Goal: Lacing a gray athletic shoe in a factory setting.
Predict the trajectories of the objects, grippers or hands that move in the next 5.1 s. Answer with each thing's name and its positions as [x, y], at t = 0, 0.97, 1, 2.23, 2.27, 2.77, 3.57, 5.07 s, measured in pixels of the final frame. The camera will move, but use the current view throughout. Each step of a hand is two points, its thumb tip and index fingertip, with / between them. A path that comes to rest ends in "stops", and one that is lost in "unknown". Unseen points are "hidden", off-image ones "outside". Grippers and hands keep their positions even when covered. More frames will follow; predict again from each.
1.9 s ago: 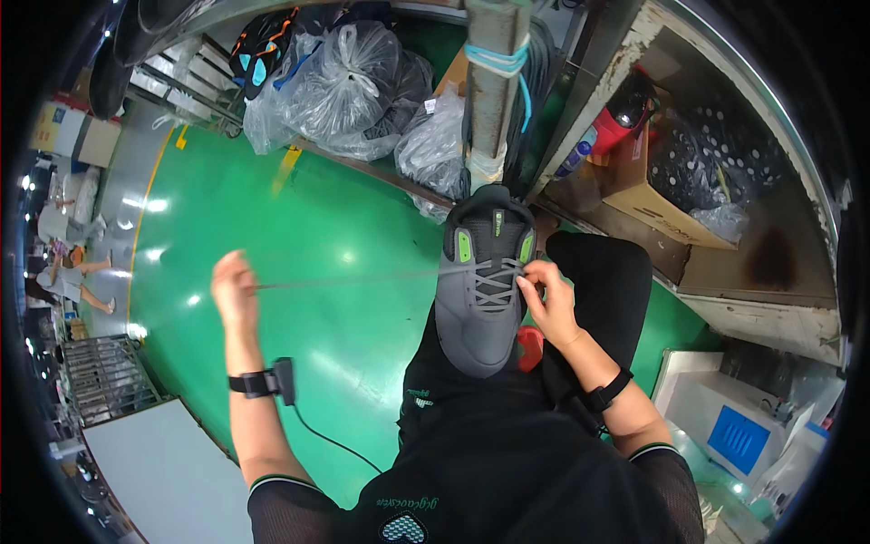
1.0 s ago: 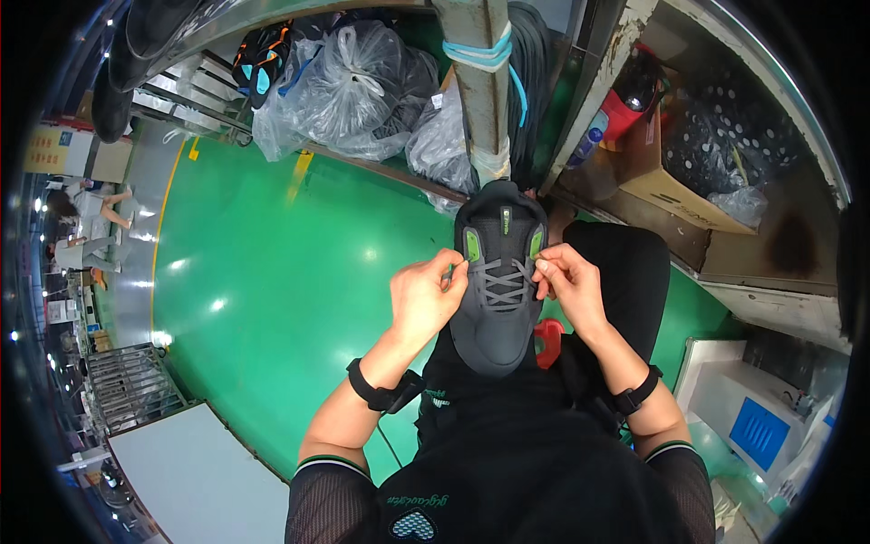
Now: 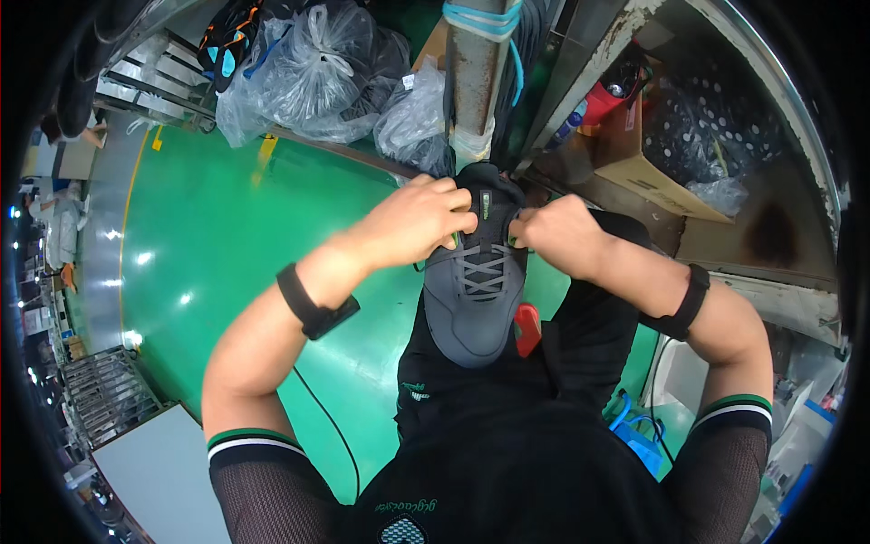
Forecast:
gray shoelace: [481, 269] [476, 263] [476, 264] [480, 263] [480, 264] [479, 268] [480, 270] [481, 247]
left hand: [453, 242]/[463, 226] [484, 232]/[483, 233] [492, 227]/[491, 228] [312, 218]/[319, 215] [305, 221]/[310, 218] [435, 231]/[430, 234] [449, 243]/[447, 221] [418, 225]/[421, 229]
right hand: [530, 241]/[529, 236] [494, 277]/[495, 273] [494, 272]/[495, 268] [528, 236]/[535, 238] [526, 235]/[534, 238] [525, 231]/[530, 231] [516, 241]/[517, 231] [544, 209]/[538, 208]

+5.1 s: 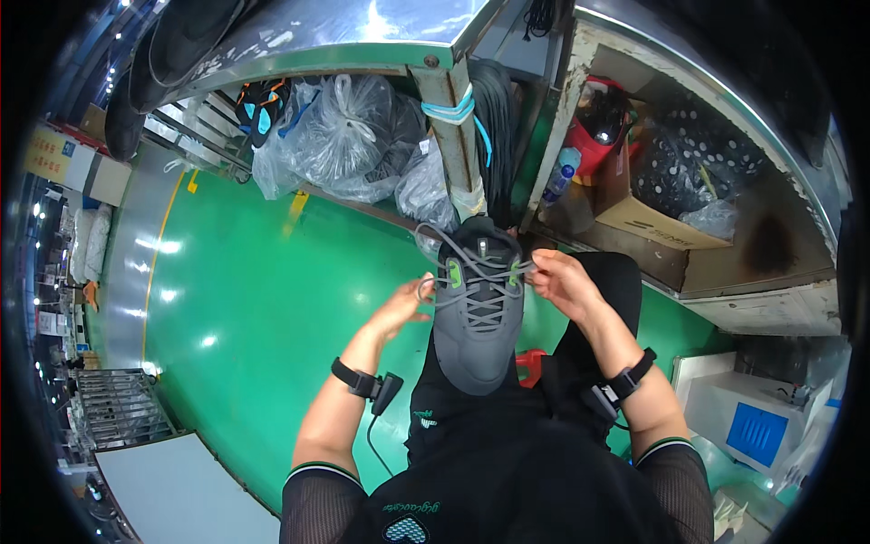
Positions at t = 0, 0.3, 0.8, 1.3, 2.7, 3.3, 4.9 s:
gray shoe upper: [478, 306] [479, 316] outside [207, 17] [190, 31] stops
gray shoelace: [484, 291] [511, 297] hidden hidden hidden hidden hidden
gray shoelace: hidden hidden hidden hidden hidden [519, 140] [502, 404]
left hand: [429, 273]/[433, 279] [456, 286]/[463, 275] [273, 2]/outside [245, 22]/outside [482, 263]/[455, 239] [476, 280]/[449, 246] [333, 330]/[330, 328]
right hand: [536, 254]/[532, 254] [562, 246]/[537, 253] [754, 219]/[748, 210] unknown

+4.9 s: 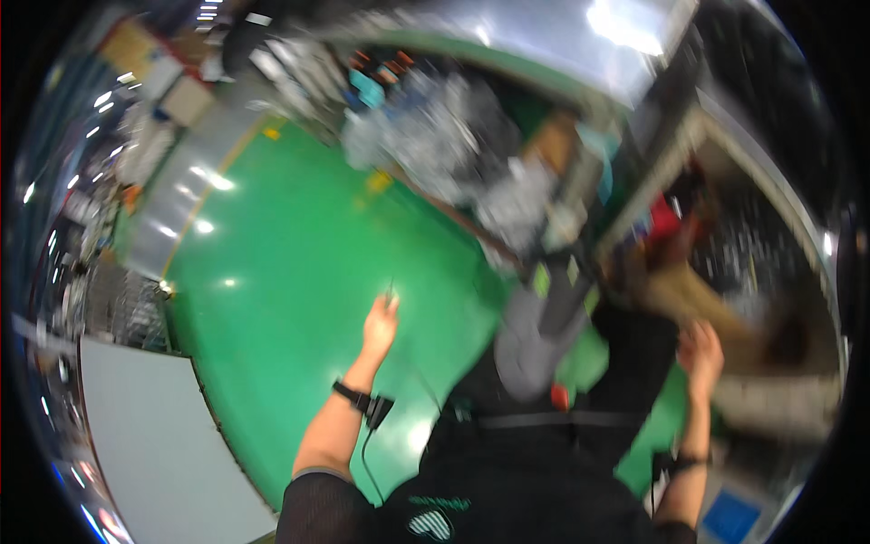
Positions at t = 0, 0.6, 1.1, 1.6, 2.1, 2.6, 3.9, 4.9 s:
gray shoe upper: [541, 324] [541, 324] [545, 322] [543, 323] [547, 323] [547, 320] [553, 312] [558, 314]
gray shoelace: [530, 419] [574, 424] [566, 418] [574, 422] [573, 418] [571, 421] [545, 415] [510, 409]
left hand: [388, 306]/[383, 304] [532, 338]/[524, 340] [523, 334]/[517, 335] [519, 334]/[529, 320] [541, 320]/[537, 319] [544, 324]/[538, 321] [513, 322]/[508, 321] [500, 375]/[502, 364]
right hand: [693, 337]/[693, 330] [565, 352]/[568, 355] [570, 354]/[570, 348] [568, 348]/[571, 334] [569, 333]/[567, 334] [572, 336]/[569, 335] [541, 323]/[537, 327] [559, 358]/[553, 364]

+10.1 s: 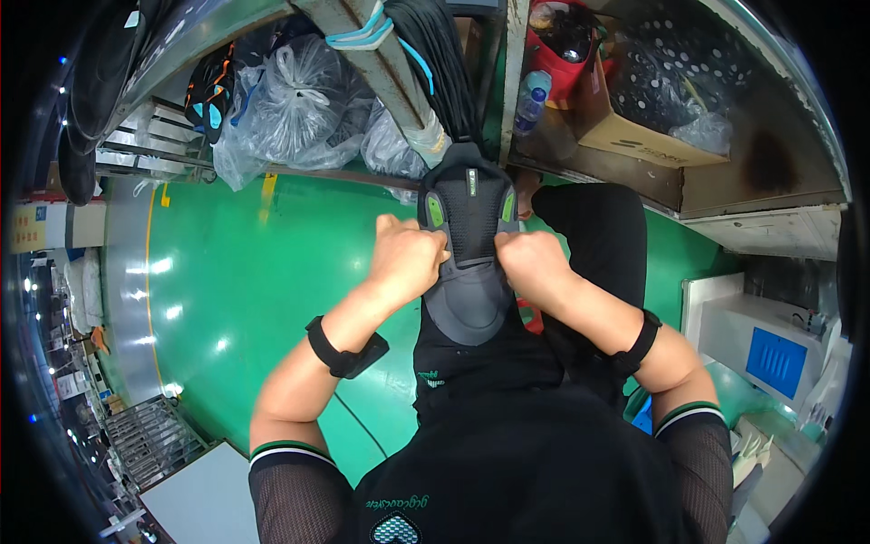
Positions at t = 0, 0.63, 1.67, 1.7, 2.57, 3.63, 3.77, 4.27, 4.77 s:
gray shoe upper: [468, 248] [452, 260] [477, 251] [477, 250] [458, 262] [465, 255] stops
gray shoelace: [472, 262] [454, 270] [486, 264] [487, 263] [452, 272] [467, 258] stops
left hand: [444, 255]/[433, 254] [419, 279]/[419, 264] [474, 252]/[468, 253] [477, 250]/[471, 253] [451, 235]/[446, 239] [303, 266]/[305, 259] [410, 242]/[408, 236] [421, 253]/[419, 254] [428, 248]/[422, 256]
right hand: [508, 257]/[509, 252] [496, 261]/[487, 240] [501, 247]/[507, 244] [497, 245]/[503, 244] [471, 256]/[474, 258] [626, 205]/[617, 198] [515, 230]/[516, 230] [506, 235]/[510, 238] [511, 234]/[505, 214]

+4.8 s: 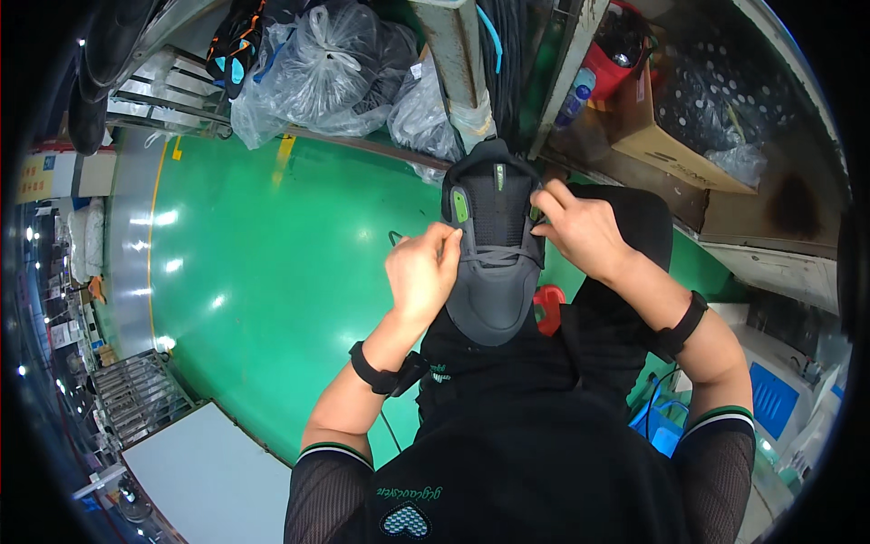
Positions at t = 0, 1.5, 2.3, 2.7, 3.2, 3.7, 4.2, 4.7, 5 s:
gray shoelace: [496, 254] [512, 261] [527, 255] [518, 246] [524, 248] [499, 257] [498, 252] [497, 245] [498, 240]
left hand: [456, 234]/[448, 242] [482, 225]/[477, 222] [488, 230]/[489, 215] [500, 210]/[502, 208] [509, 222]/[507, 211] [500, 197]/[499, 181] [484, 225]/[475, 222] [441, 201]/[441, 203] [223, 250]/[225, 257]
right hand: [544, 232]/[542, 211] [484, 405]/[487, 395] [546, 266]/[542, 264] [534, 220]/[538, 216] [537, 222]/[542, 216] [511, 229]/[512, 223] [509, 224]/[512, 219] [526, 188]/[530, 188] [750, 223]/[745, 221]

